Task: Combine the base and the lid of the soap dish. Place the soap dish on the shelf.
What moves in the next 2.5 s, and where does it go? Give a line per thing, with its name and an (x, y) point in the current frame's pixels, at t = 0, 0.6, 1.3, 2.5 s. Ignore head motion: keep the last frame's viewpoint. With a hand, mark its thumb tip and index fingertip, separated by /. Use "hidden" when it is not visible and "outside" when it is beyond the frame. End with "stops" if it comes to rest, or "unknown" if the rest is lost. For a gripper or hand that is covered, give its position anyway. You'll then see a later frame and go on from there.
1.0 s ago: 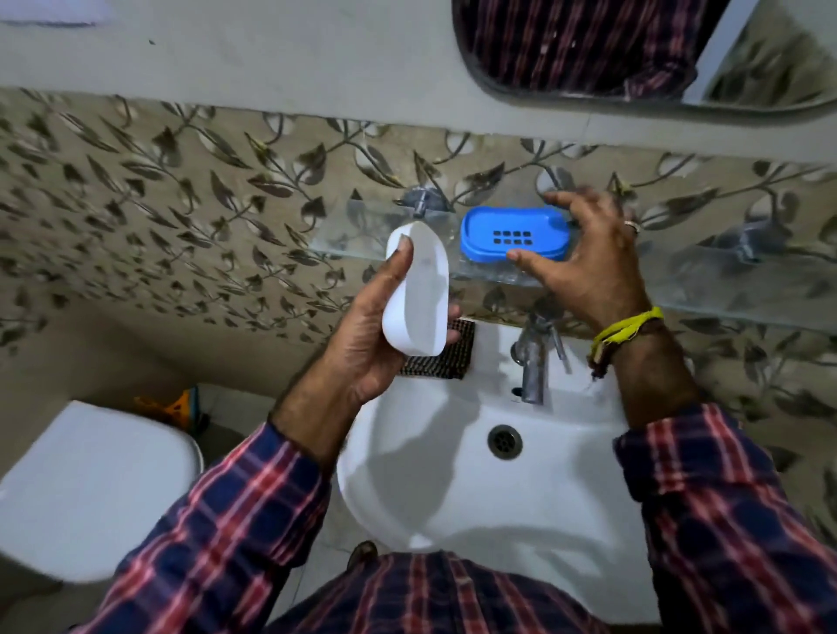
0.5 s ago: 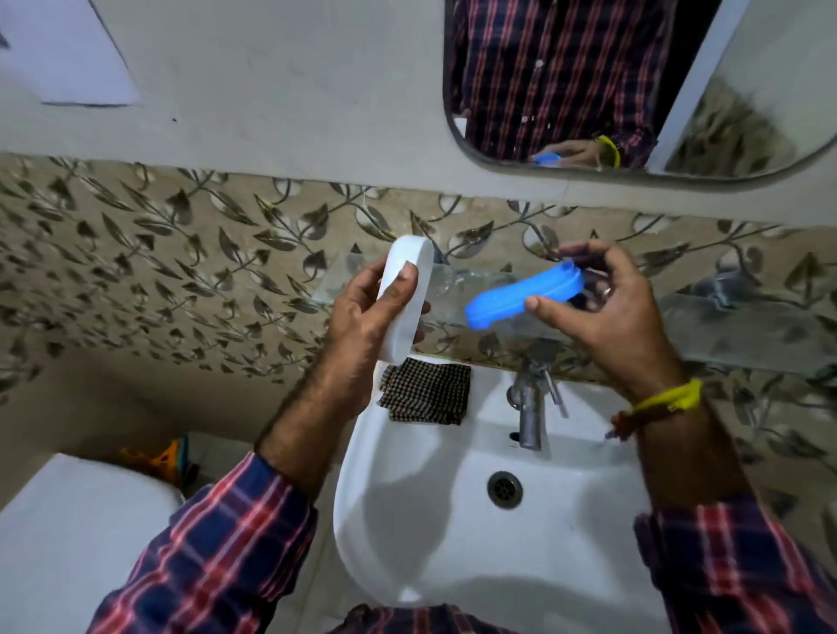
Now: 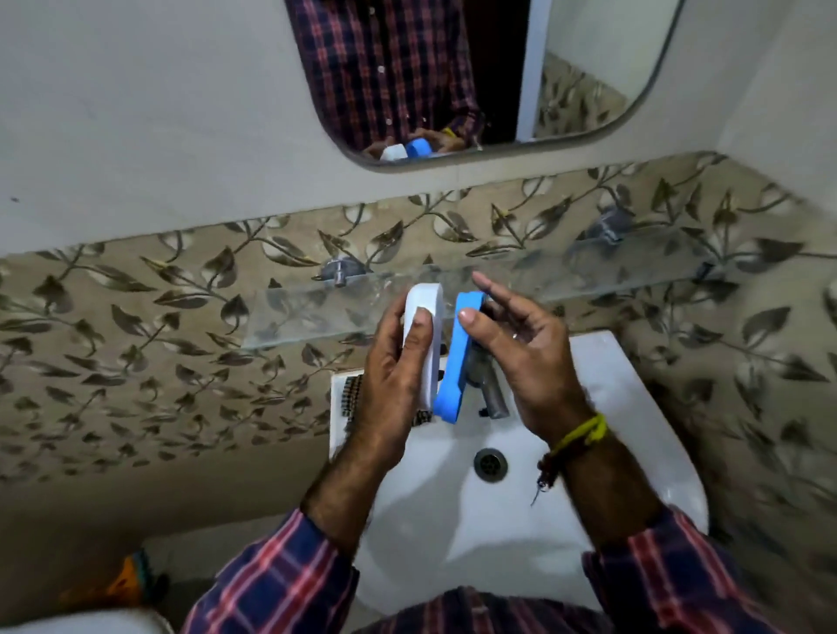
white soap dish lid: (424, 344) (433, 366) (472, 361) (453, 266)
blue soap dish base: (458, 356) (454, 372) (489, 369) (456, 297)
left hand: (424, 311)/(425, 293) (431, 335)/(428, 298) (478, 333)/(470, 308) (440, 313)/(404, 239)
right hand: (463, 317)/(474, 277) (455, 327)/(458, 299) (492, 316)/(488, 298) (483, 297)/(499, 254)

